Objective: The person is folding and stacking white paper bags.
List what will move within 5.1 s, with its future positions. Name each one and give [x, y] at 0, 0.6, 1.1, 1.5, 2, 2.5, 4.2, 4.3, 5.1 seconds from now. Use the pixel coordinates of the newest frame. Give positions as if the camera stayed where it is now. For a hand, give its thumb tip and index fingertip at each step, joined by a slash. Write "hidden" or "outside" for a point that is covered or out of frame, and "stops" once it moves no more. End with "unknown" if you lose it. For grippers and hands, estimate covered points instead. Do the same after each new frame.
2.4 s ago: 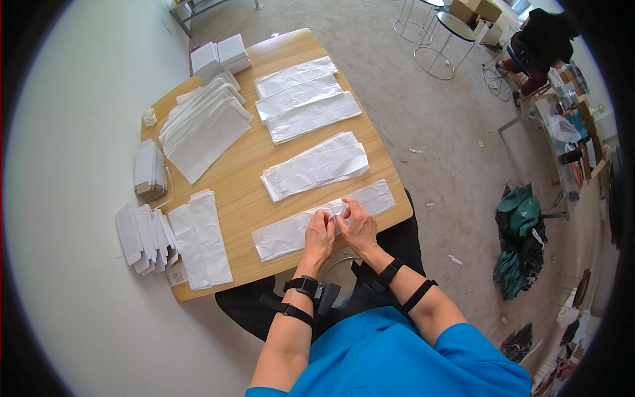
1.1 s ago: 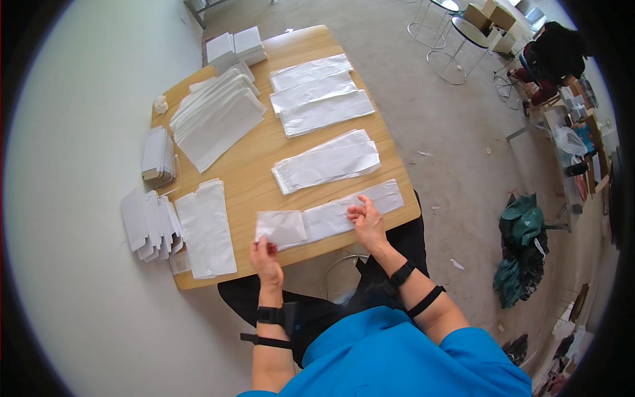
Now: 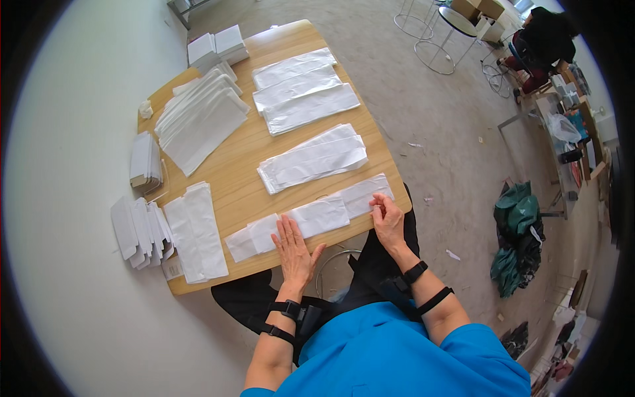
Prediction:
long white paper bag: [310, 217] [311, 216] [311, 215] [307, 221] [308, 219] [290, 225] stops
right hand: [377, 206]/[376, 196] [341, 209]/[354, 200] [356, 197]/[366, 191] [387, 193]/[393, 191] [384, 187]/[390, 184] [325, 222]/[328, 216] [344, 198]/[352, 201] [344, 198]/[352, 201] [350, 195]/[349, 202]

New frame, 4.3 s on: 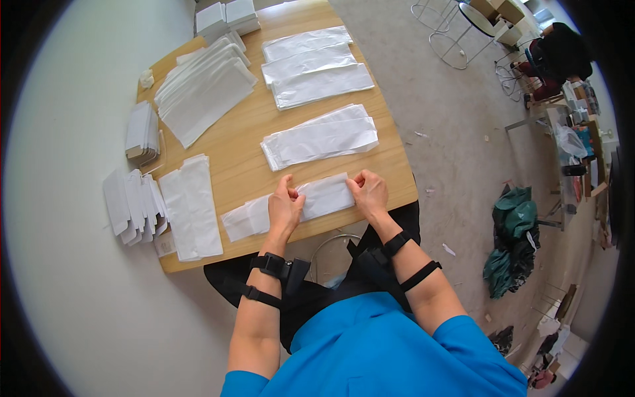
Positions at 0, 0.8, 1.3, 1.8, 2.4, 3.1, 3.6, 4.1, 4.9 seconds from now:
long white paper bag: [291, 205] [287, 206] [287, 207] [286, 207] [289, 205] [295, 205] [298, 203] [297, 205] [328, 199]
left hand: [300, 196]/[291, 177] [309, 193]/[307, 188] [315, 194]/[314, 193] [248, 216]/[242, 210] [244, 232]/[241, 235] [273, 227]/[262, 210] [270, 236]/[260, 221] [271, 239]/[258, 222] [304, 232]/[283, 203]
right hand: [349, 181]/[356, 185] [356, 179]/[354, 186] [347, 172]/[341, 176] [350, 181]/[347, 179] [331, 217]/[327, 214] [321, 190]/[326, 193] [323, 191]/[336, 186] [315, 191]/[322, 189] [383, 169]/[381, 166]

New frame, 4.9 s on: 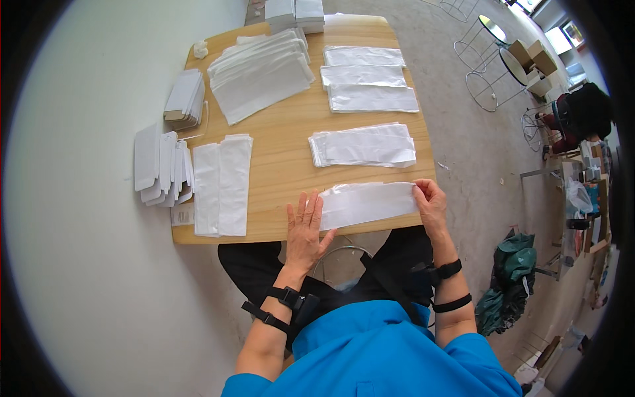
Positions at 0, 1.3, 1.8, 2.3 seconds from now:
long white paper bag: [361, 203] [339, 195] [361, 195] [362, 196]
left hand: [332, 230]/[320, 198] [346, 236]/[341, 213] [347, 236]/[340, 212] [336, 216]/[332, 202]
right hand: [415, 186]/[413, 184] [380, 178]/[377, 172] [420, 186]/[418, 184] [416, 188]/[414, 184]

